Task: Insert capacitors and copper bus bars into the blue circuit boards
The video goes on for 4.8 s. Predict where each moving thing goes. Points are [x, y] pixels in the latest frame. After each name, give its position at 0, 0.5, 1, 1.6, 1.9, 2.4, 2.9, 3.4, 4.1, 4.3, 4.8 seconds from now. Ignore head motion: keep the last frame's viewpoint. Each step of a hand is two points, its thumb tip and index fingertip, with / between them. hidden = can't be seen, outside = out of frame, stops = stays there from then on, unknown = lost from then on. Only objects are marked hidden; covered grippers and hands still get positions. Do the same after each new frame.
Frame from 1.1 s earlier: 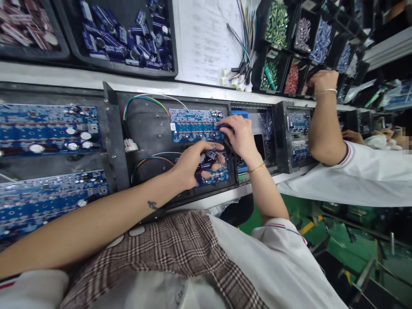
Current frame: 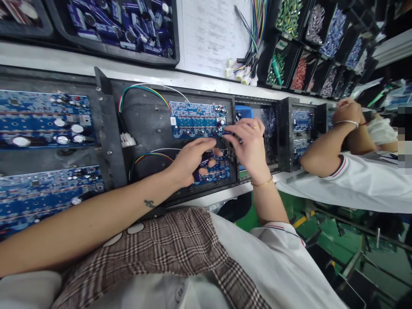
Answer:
handful of blue capacitors: [205, 163] [206, 166] [206, 167] [204, 165] [205, 165] [205, 164] [206, 171] [201, 186] [203, 197] [212, 214] [212, 201]
left hand: [218, 143]/[220, 142] [218, 148]/[221, 146] [216, 145]/[217, 151] [215, 147]/[222, 145] [213, 142]/[222, 150] [211, 139]/[220, 151] [222, 152]/[223, 163] [220, 159]/[223, 172] [222, 182]/[226, 178] [224, 205]/[230, 202] [221, 191]/[222, 193]
right hand: [224, 138]/[220, 134] [224, 133]/[215, 131] [229, 136]/[224, 131] [234, 125]/[226, 124] [233, 126]/[226, 124] [232, 125]/[224, 124] [233, 138]/[229, 133] [232, 132]/[232, 129] [230, 173]/[222, 168] [232, 171]/[223, 169] [232, 173]/[220, 171]

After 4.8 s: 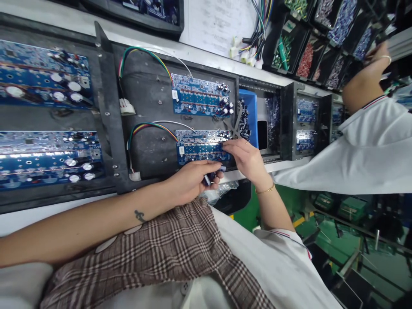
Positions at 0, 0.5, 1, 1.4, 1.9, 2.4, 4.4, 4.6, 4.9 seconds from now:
handful of blue capacitors: [211, 177] [214, 179] [213, 181] [211, 181] [217, 180] [215, 167] hidden hidden hidden
handful of brown capacitors: hidden hidden hidden hidden hidden hidden [100, 71] [169, 156] [173, 164]
left hand: [220, 167]/[222, 168] [223, 171]/[227, 168] [220, 173]/[226, 172] [222, 167]/[220, 171] [223, 174]/[227, 174] [217, 162]/[223, 168] [126, 48]/[144, 62] [183, 129]/[191, 136] [188, 133]/[189, 146]
right hand: [233, 151]/[220, 150] [231, 166]/[224, 158] [229, 160]/[225, 155] [227, 166]/[224, 155] [237, 153]/[231, 148] [237, 159]/[227, 153] [233, 164]/[229, 158] [231, 163]/[224, 152] [193, 150]/[175, 135]

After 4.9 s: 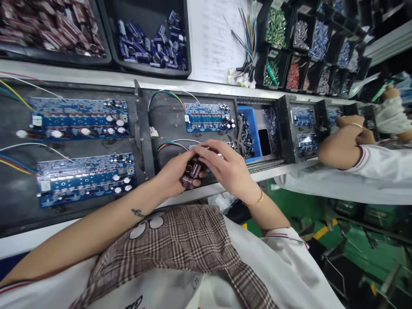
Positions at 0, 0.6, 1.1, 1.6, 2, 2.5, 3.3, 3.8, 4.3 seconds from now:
handful of brown capacitors: [192, 173] [185, 158] [183, 157] [182, 159] [179, 160] [180, 164] [181, 166] [179, 166] [204, 204]
brown capacitor: [196, 155] [217, 125] stops
brown capacitor: hidden [197, 143] [191, 139] [201, 123] [194, 124] hidden hidden hidden [200, 129]
brown capacitor: hidden hidden hidden hidden [189, 140] [184, 137] [188, 126] stops
brown capacitor: hidden hidden hidden hidden hidden hidden hidden [186, 143] [220, 164]
left hand: [202, 147]/[203, 157] [196, 141]/[206, 138] [194, 139]/[193, 138] [189, 139]/[190, 139] [188, 141]/[192, 142] [186, 140]/[189, 142] [189, 147]/[196, 142] [187, 142]/[189, 147] [215, 188]/[220, 189]
right hand: [207, 159]/[194, 149] [220, 124]/[212, 128] [210, 132]/[201, 123] [207, 125]/[199, 125] [201, 128]/[194, 125] [184, 135]/[176, 134] [188, 126]/[185, 127] [188, 135]/[178, 127] [223, 167]/[219, 166]

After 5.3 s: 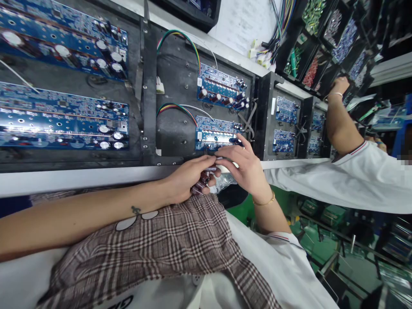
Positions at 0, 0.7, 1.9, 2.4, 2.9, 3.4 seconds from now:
handful of brown capacitors: [202, 181] [193, 187] [171, 151] hidden hidden hidden
black tray with two wired blue circuit boards: [203, 107] [203, 107] [203, 107] [203, 107] [216, 121] [194, 114]
brown capacitor: [213, 166] [208, 152] hidden hidden hidden hidden
left hand: [217, 158]/[219, 164] [204, 161]/[205, 175] [189, 132]/[188, 148] [179, 68]/[181, 51] [181, 169]/[180, 168] [170, 167]/[169, 160]
right hand: [221, 159]/[215, 152] [217, 156]/[207, 147] [199, 155]/[195, 147] unknown

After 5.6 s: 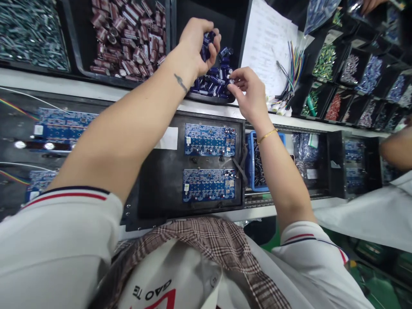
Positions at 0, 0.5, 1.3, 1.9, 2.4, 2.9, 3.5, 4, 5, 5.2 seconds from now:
handful of blue capacitors: [208, 45] [262, 190] [255, 173] [256, 177] [260, 175] [257, 177] [258, 175] [261, 175] [250, 190] [251, 191]
blue capacitor: [230, 82] [261, 144] [262, 147] [261, 143] stops
blue capacitor: hidden hidden [260, 161] [262, 151] [268, 157] [262, 149] [262, 153] stops
blue capacitor: hidden hidden hidden hidden hidden hidden [259, 168] [271, 158] [266, 153] [267, 152]
left hand: [215, 29]/[221, 32] [276, 178]/[272, 180] [261, 156]/[264, 165] [268, 162]/[262, 166] [272, 161]/[272, 167] [267, 164]/[270, 168] [265, 161]/[268, 166] [268, 160]/[269, 170] [255, 175]/[261, 182] [256, 174]/[262, 183]
right hand: [227, 84]/[227, 77] [269, 146]/[261, 144] [269, 155]/[262, 146] [265, 152]/[260, 150] [273, 161]/[266, 156] [270, 146]/[264, 147] [269, 147]/[261, 148] [275, 162]/[269, 157] [270, 155]/[269, 153] [268, 155]/[265, 155]

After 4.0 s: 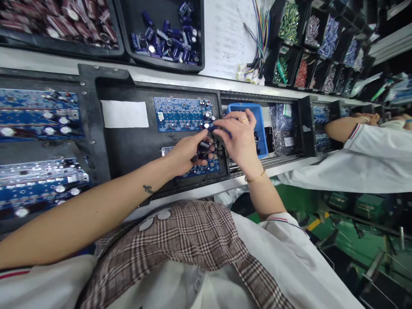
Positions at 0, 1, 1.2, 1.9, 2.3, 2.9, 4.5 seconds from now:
handful of blue capacitors: [204, 149] [194, 168] [194, 169] [207, 202] [203, 198] [200, 202] [200, 201]
blue capacitor: hidden hidden hidden [211, 196] [208, 185] [214, 168] [213, 171]
blue capacitor: hidden hidden hidden hidden hidden [212, 193] [220, 167]
left hand: [209, 131]/[212, 141] [197, 149]/[206, 156] [198, 148]/[205, 157] [215, 191]/[223, 190] [207, 179]/[216, 189] [213, 194]/[219, 188] [211, 177]/[215, 187]
right hand: [217, 131]/[211, 128] [217, 127]/[217, 125] [215, 127]/[214, 128] [219, 162]/[213, 160] [218, 168]/[209, 162] [218, 171]/[211, 168] [226, 174]/[218, 168]

